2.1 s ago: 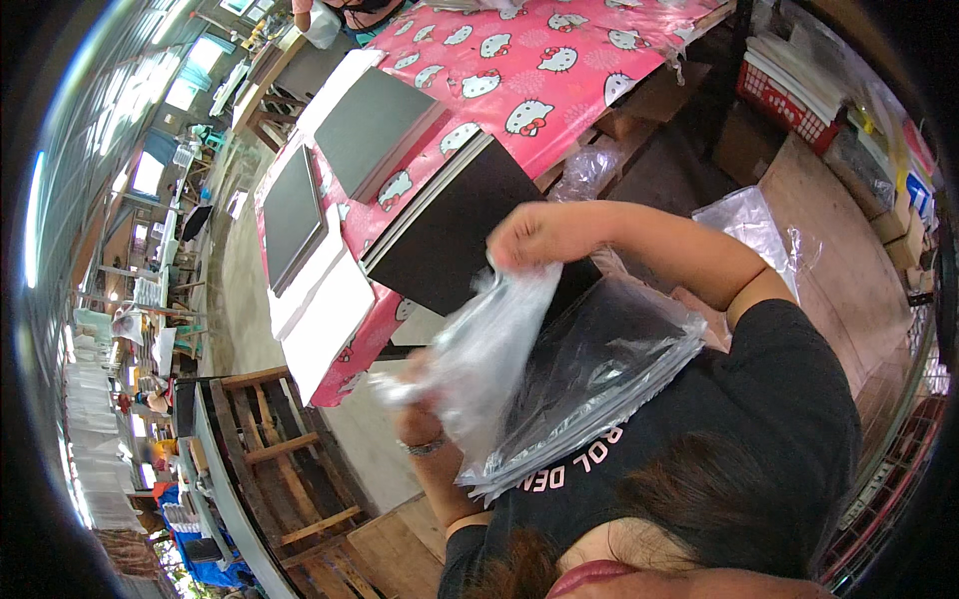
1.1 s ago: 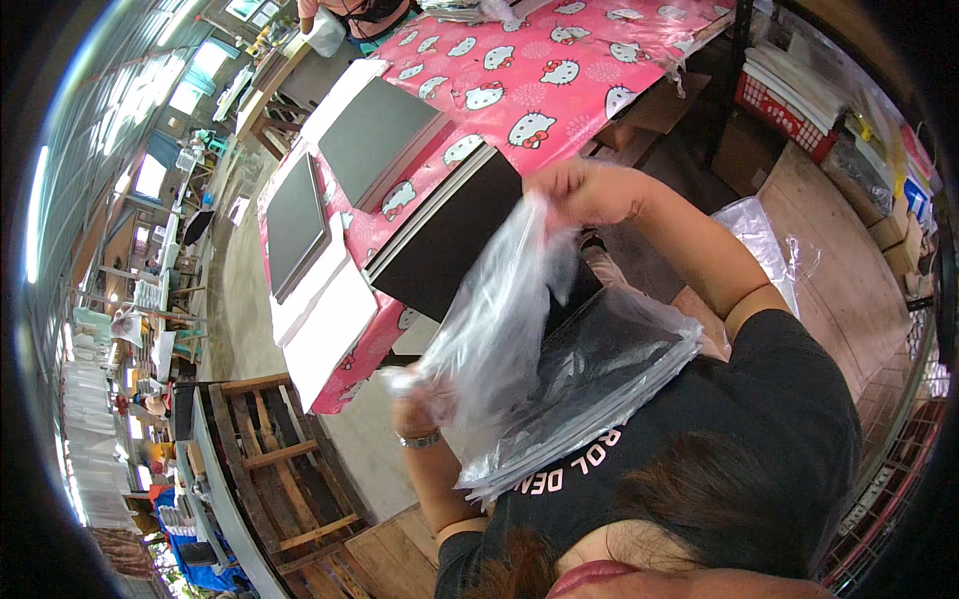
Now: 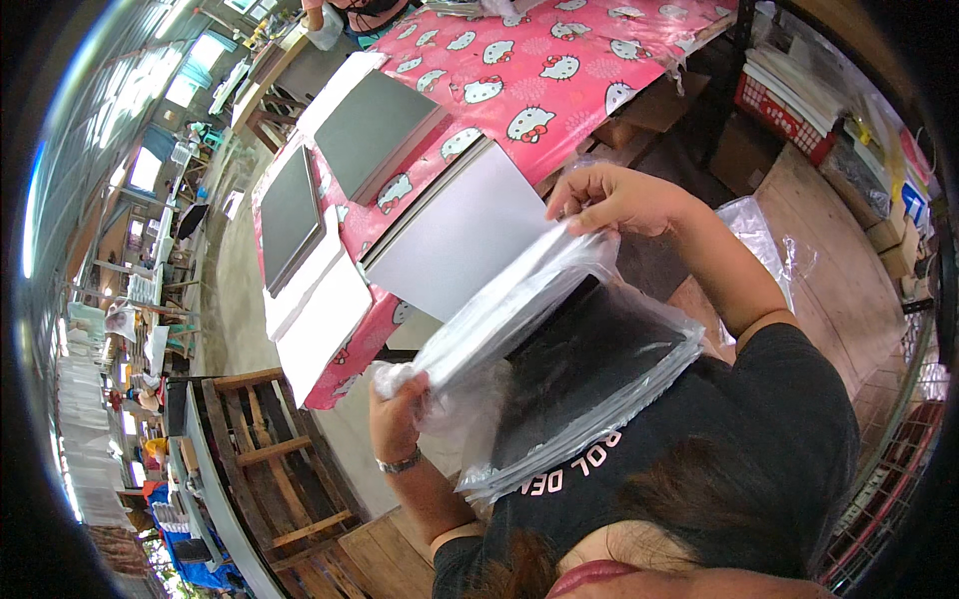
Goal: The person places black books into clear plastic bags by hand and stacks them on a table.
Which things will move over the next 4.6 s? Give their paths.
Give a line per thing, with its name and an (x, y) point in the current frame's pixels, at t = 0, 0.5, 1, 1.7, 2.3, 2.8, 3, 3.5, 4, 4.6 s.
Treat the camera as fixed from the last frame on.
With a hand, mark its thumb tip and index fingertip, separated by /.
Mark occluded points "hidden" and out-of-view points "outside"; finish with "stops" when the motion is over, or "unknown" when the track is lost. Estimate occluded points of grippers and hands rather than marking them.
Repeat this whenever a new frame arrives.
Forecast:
bunch of clear plastic bags: (442, 404) (450, 401) (444, 379) (431, 334) (442, 326) (449, 332) (448, 332) (460, 394) (397, 409) (423, 353)
black and white board: (517, 314) (515, 312) (527, 335) (575, 378) stops
clear plastic bag: (506, 307) (510, 308) (526, 335) (575, 378) stops
black and white board: (465, 235) (465, 235) (465, 235) (465, 235) (465, 235) (465, 235) (465, 235) (465, 235) (465, 235) (486, 267)
clear plastic bag: hidden hidden hidden hidden hidden hidden (451, 311) (498, 290) (459, 343) (446, 246)
left hand: (416, 373)/(412, 371) (418, 367)/(421, 365) (493, 372)/(497, 372) (416, 318)/(397, 292) (426, 311)/(393, 293) (437, 316)/(391, 290) (436, 311)/(398, 292) (429, 387)/(438, 376) (380, 397)/(398, 377) (361, 317)/(354, 297)
right hand: (577, 231)/(555, 218) (596, 239)/(576, 228) (611, 282)/(599, 280) (454, 298)/(423, 271) (431, 258)/(429, 254) (438, 293)/(438, 289) (430, 274)/(435, 274) (513, 228)/(513, 238) (546, 277)/(544, 280) (511, 175)/(475, 145)

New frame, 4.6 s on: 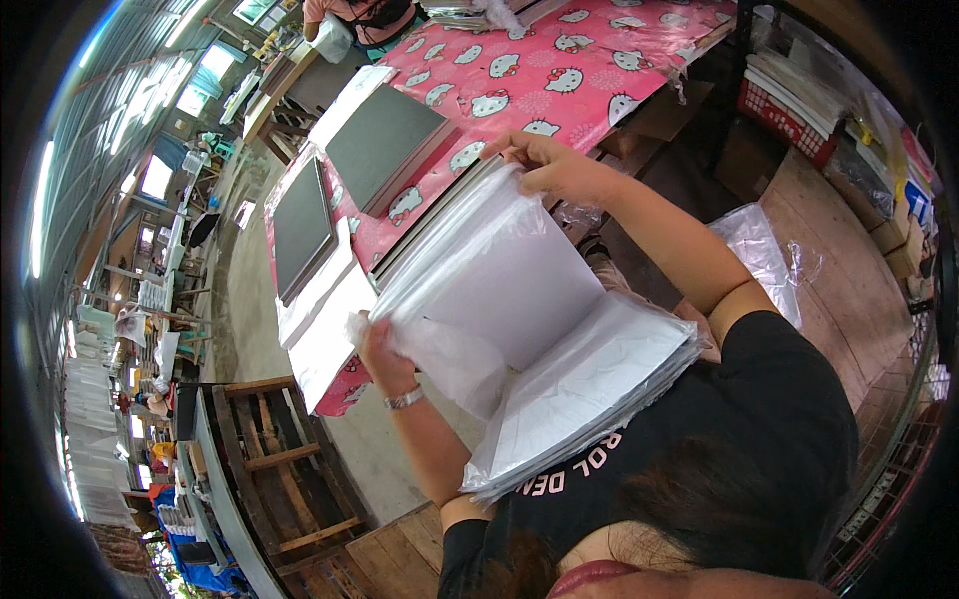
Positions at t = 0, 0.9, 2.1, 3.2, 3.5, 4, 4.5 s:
bunch of clear plastic bags: (435, 359) (450, 372) (437, 341) (418, 405) (422, 400) (434, 405) (426, 382)
black and white board: (494, 276) (555, 353) (579, 378) stops
clear plastic bag: (457, 255) (550, 349) (579, 378) stops
clear plastic bag: hidden hidden hidden (463, 348) (465, 337) (487, 319) (482, 313)
left hand: (374, 324)/(367, 305) (462, 369)/(461, 365) (422, 317)/(404, 292) (410, 393)/(426, 371) (381, 397)/(395, 368) (406, 380)/(423, 360) (376, 373)/(394, 353)
right hand: (519, 187)/(485, 158) (597, 265)/(589, 262) (441, 303)/(427, 285) (523, 285)/(528, 289) (531, 268)/(527, 274) (528, 231)/(531, 228) (560, 246)/(528, 233)

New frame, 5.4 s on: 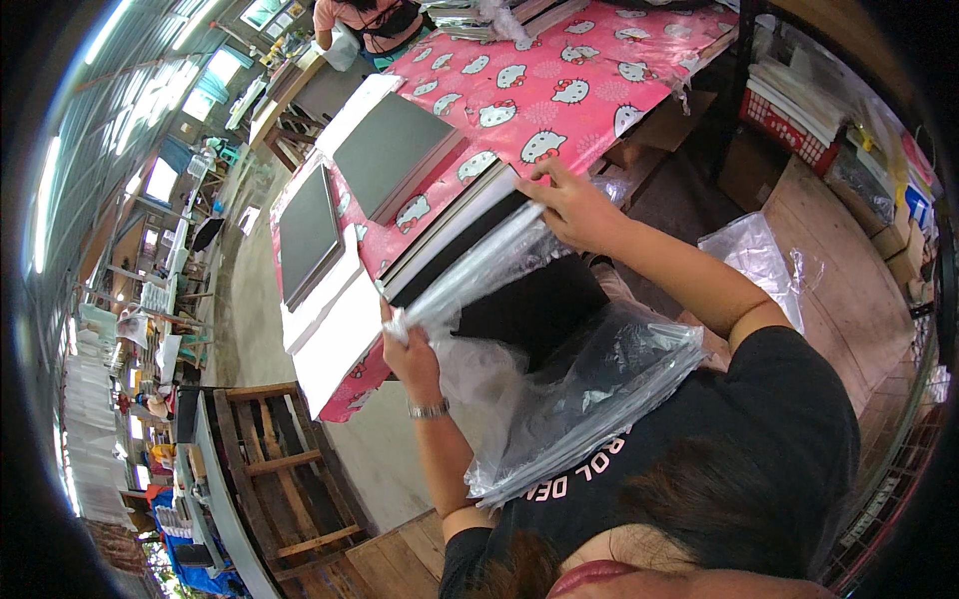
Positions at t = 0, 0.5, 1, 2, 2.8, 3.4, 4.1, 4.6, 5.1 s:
bunch of clear plastic bags: (457, 362) (471, 405) (468, 387) (459, 334) (425, 400) (459, 381) (432, 380) (444, 372) (455, 365)
black and white board: (506, 292) (542, 338) (560, 375) (569, 373) (569, 373) (569, 373) (569, 373) (569, 373) hidden
clear plastic bag: (477, 270) (541, 339) (560, 375) (569, 373) (569, 373) (569, 373) (569, 373) (569, 373) hidden
black and white board: hidden (488, 266) (488, 266) (488, 266) (488, 266) (488, 266) (502, 307) (527, 315) (575, 385)
clear plastic bag: hidden hidden hidden hidden (476, 345) (514, 282) (492, 291) (528, 315) (575, 385)
left hand: (410, 325)/(391, 303) (481, 376)/(476, 370) (500, 388)/(497, 387) (447, 315)/(427, 308) (432, 408)/(436, 381) (434, 375)/(441, 351) (402, 354)/(396, 344) (501, 388)/(503, 390) (459, 352)/(454, 333)
right hand: (547, 206)/(525, 183) (610, 263)/(591, 257) (607, 286)/(604, 287) (466, 283)/(479, 281) (546, 255)/(539, 257) (534, 187)/(521, 182) (555, 219)/(538, 208) (615, 288)/(609, 290) (521, 271)/(494, 245)

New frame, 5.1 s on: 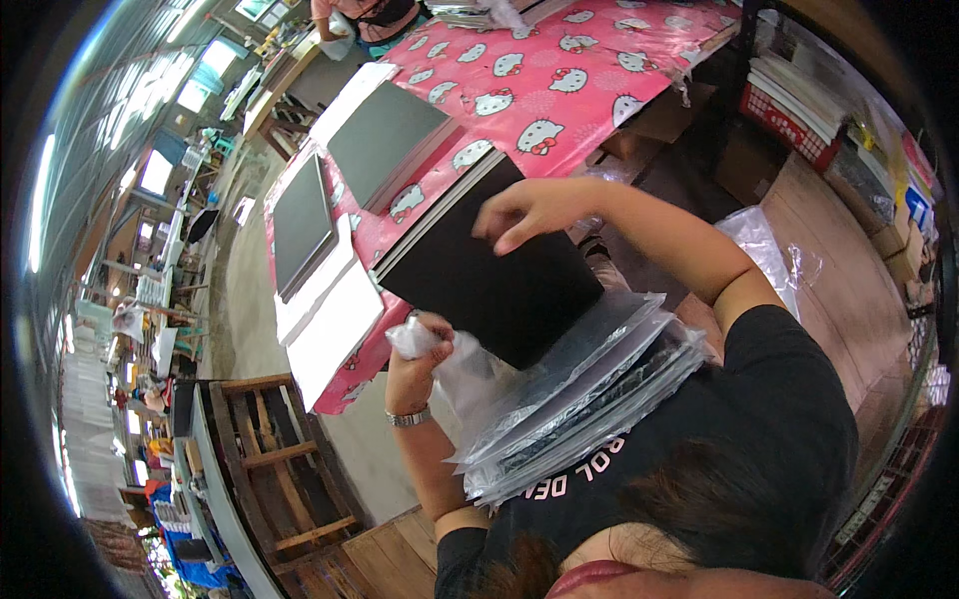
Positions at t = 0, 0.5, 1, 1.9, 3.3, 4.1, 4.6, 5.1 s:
bunch of clear plastic bags: (447, 359) (443, 324) (444, 321) (429, 374) (440, 365) (472, 411) (445, 385) (434, 332)
black and white board: (487, 270) (487, 270) (487, 270) (487, 270) (496, 284) (524, 328) (569, 374) (569, 374)
clear plastic bag: hidden hidden hidden (473, 360) (455, 258) (524, 328) (569, 374) (569, 374)
left hand: (450, 347)/(445, 327) (412, 299)/(400, 284) (407, 293)/(397, 284) (388, 364)/(402, 359) (381, 307)/(378, 297) (477, 375)/(482, 372) (446, 356)/(440, 347) (414, 309)/(399, 291)
right hand: (512, 263)/(484, 237) (433, 292)/(438, 281) (426, 262)/(439, 252) (541, 312)/(536, 314) (515, 187)/(485, 151) (597, 273)/(582, 272) (548, 254)/(542, 251) (436, 294)/(426, 280)

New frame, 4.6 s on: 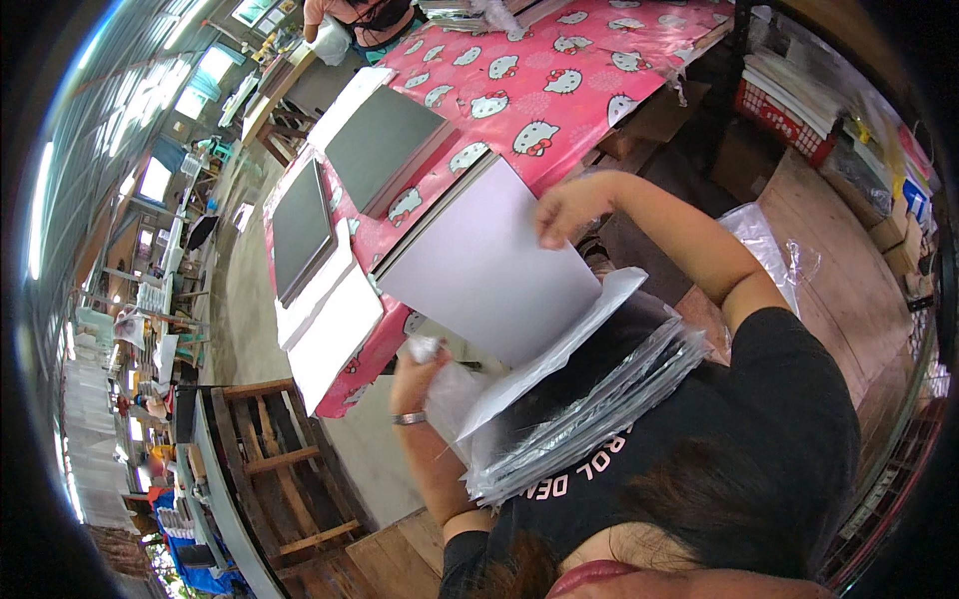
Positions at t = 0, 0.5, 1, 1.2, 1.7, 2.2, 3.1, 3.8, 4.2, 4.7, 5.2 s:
bunch of clear plastic bags: (447, 383) (437, 328) (458, 321) (436, 357) (441, 375) (479, 370) (435, 379) (434, 379) (465, 377) (461, 408) (428, 325)
black and white board: (487, 262) (487, 262) (487, 262) (487, 262) (487, 262) (487, 262) (496, 263) (504, 307) (530, 337) (573, 378) (573, 378)
clear plastic bag: hidden hidden hidden (452, 348) (473, 313) (522, 269) (493, 304) (496, 302) (532, 338) (573, 378) (573, 378)
left hand: (449, 354)/(442, 345) (416, 305)/(402, 287) (441, 299)/(423, 291) (357, 344)/(375, 336) (446, 389)/(443, 365) (465, 388)/(467, 371) (402, 361)/(389, 332) (404, 353)/(386, 333) (491, 377)/(487, 372) (450, 389)/(446, 384) (413, 320)/(398, 290)
right hand: (551, 252)/(545, 249) (439, 290)/(429, 276) (442, 263)/(444, 268) (523, 360)/(521, 357) (521, 244)/(536, 255) (524, 176)/(505, 175) (568, 226)/(529, 201) (563, 238)/(540, 226) (603, 268)/(588, 266) (570, 264)/(572, 263) (436, 282)/(408, 255)

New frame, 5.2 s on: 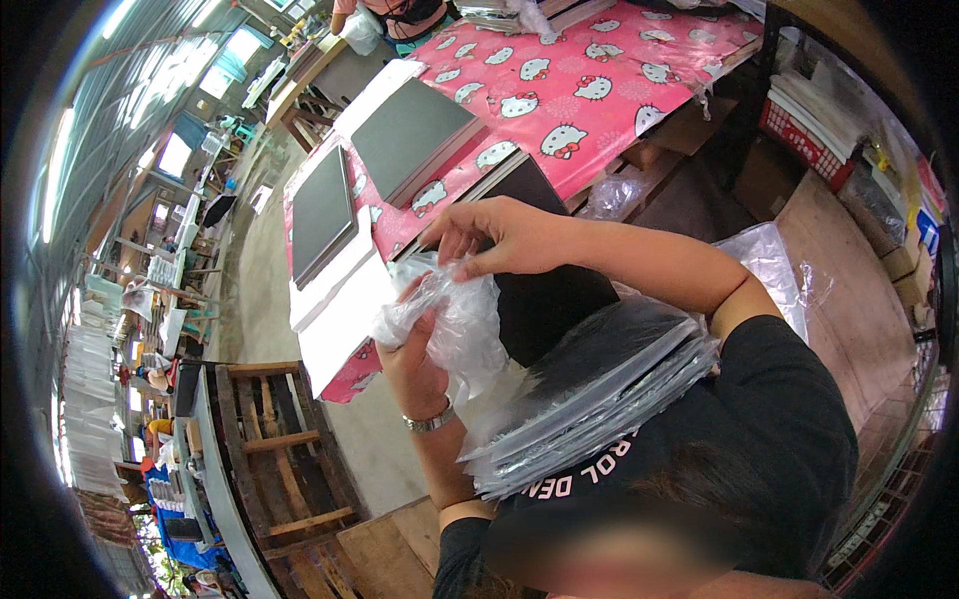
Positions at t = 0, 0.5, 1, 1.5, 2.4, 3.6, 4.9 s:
bunch of clear plastic bags: (447, 317) (456, 327) (455, 358) (458, 331) (458, 387) (459, 382) (473, 402)
black and white board: (532, 288) (532, 288) (532, 288) (532, 288) (532, 288) (532, 288) (534, 331)
clear plastic bag: hidden hidden (461, 325) (450, 297) (514, 310) (492, 304) (534, 331)
left hand: (432, 311)/(419, 282) (439, 295)/(419, 289) (413, 325)/(413, 312) (441, 306)/(413, 296) (449, 404)/(463, 378) (428, 368)/(444, 351) (480, 371)/(479, 367)
right hand: (458, 276)/(432, 248) (458, 270)/(463, 265) (479, 306)/(497, 313) (454, 260)/(454, 262) (535, 235)/(537, 247) (557, 262)/(553, 268) (598, 259)/(588, 259)

